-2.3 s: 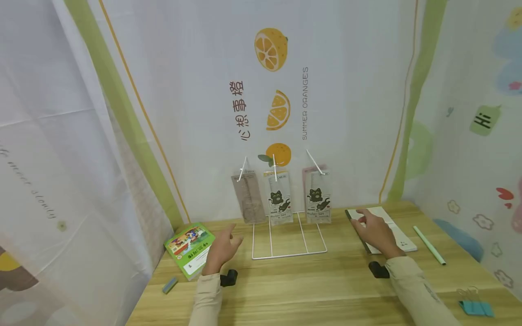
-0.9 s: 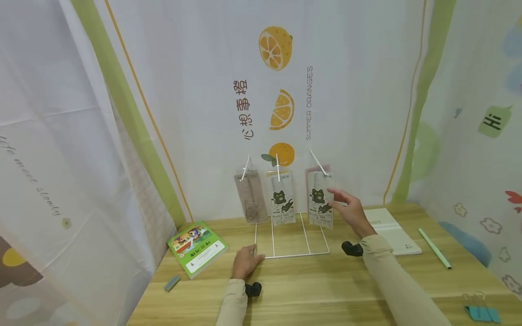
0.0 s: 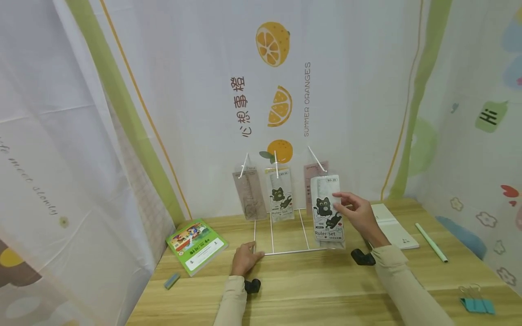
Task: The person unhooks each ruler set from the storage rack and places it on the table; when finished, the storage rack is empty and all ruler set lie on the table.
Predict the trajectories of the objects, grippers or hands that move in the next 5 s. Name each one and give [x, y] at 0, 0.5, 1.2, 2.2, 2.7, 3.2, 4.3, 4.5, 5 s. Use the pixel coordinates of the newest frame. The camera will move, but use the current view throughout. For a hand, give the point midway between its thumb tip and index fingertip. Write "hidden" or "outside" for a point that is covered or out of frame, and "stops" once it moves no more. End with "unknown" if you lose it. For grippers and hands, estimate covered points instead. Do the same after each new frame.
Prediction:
white ruler set with black cats: [328, 211] [333, 218] [345, 242] [364, 290] [366, 290] [366, 290] stops
right hand: [335, 200] [338, 202] [348, 222] [362, 273] [363, 274] [366, 265] [333, 185] [329, 179] [323, 177]

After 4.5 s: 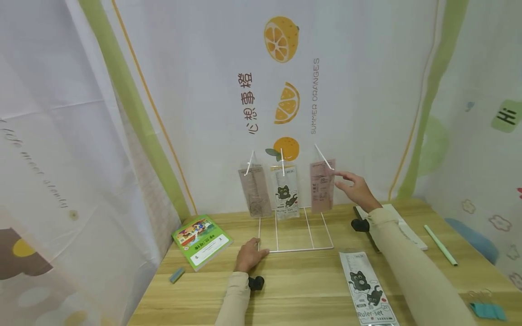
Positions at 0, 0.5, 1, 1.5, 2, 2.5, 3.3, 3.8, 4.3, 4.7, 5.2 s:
pink ruler set: [322, 186] [320, 186] [318, 195] [320, 199] [323, 205] [328, 213] [338, 249] [338, 288] [335, 292] stops
right hand: [336, 178] [330, 176] [326, 178] [329, 181] [333, 186] [335, 192] [341, 218] [335, 259] [332, 267] stops

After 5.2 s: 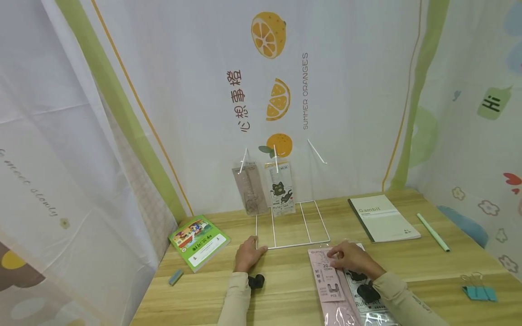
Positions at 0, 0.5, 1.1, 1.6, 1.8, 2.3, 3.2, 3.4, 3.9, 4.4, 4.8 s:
white ruler set with black cats: [281, 189] [281, 189] [281, 189] [281, 190] [281, 191] [281, 196] [283, 213] [283, 214] [284, 217] [289, 218] [297, 241]
right hand: [329, 262] [322, 224] [295, 190] [289, 183] [287, 181] [286, 183] [289, 197] [289, 199] [290, 199] [295, 197] [300, 217]

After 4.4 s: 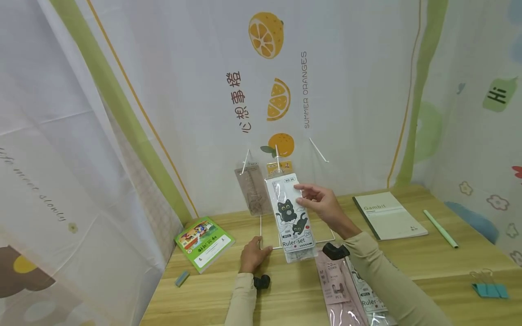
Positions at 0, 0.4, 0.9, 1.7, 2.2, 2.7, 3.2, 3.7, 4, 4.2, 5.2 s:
white ruler set with black cats: [291, 217] [300, 240] [307, 277] [307, 287] [307, 287] [306, 288] stops
yellow cartoon ruler set: [280, 168] [280, 168] [280, 168] [280, 168] [280, 168] [280, 168] [280, 168] [280, 168] [266, 185] [265, 185] [270, 192]
right hand: [296, 196] [302, 216] [307, 250] [308, 265] [308, 267] [308, 268] [305, 247] [297, 193] [290, 176] stops

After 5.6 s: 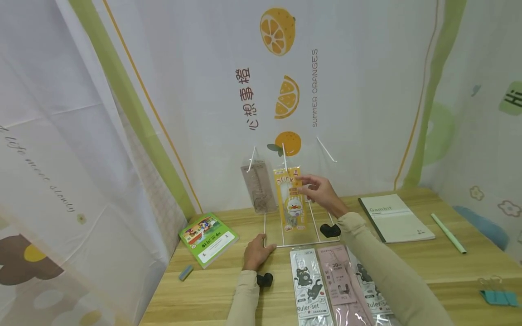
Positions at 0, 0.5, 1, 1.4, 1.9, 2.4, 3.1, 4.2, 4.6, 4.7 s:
yellow cartoon ruler set: [290, 199] [293, 208] [292, 213] [292, 218] [296, 263] [283, 282] [277, 283] stops
right hand: [298, 184] [297, 191] [297, 195] [297, 198] [298, 236] [285, 272] [284, 272] [339, 236] stops

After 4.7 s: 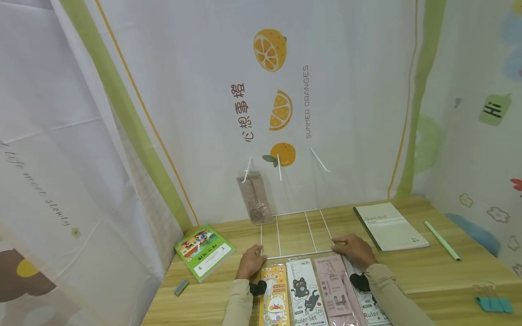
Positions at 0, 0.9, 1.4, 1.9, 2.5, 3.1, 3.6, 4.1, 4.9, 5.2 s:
translucent grey-pink ruler set: [254, 198] [254, 198] [258, 198] [261, 202] [259, 220] [252, 224] [246, 227] [246, 245] [243, 296] [244, 296]
left hand: [264, 253] [243, 203] [245, 195] [247, 192] [243, 198] [239, 204] [236, 207] [236, 223] [239, 284] [242, 288]

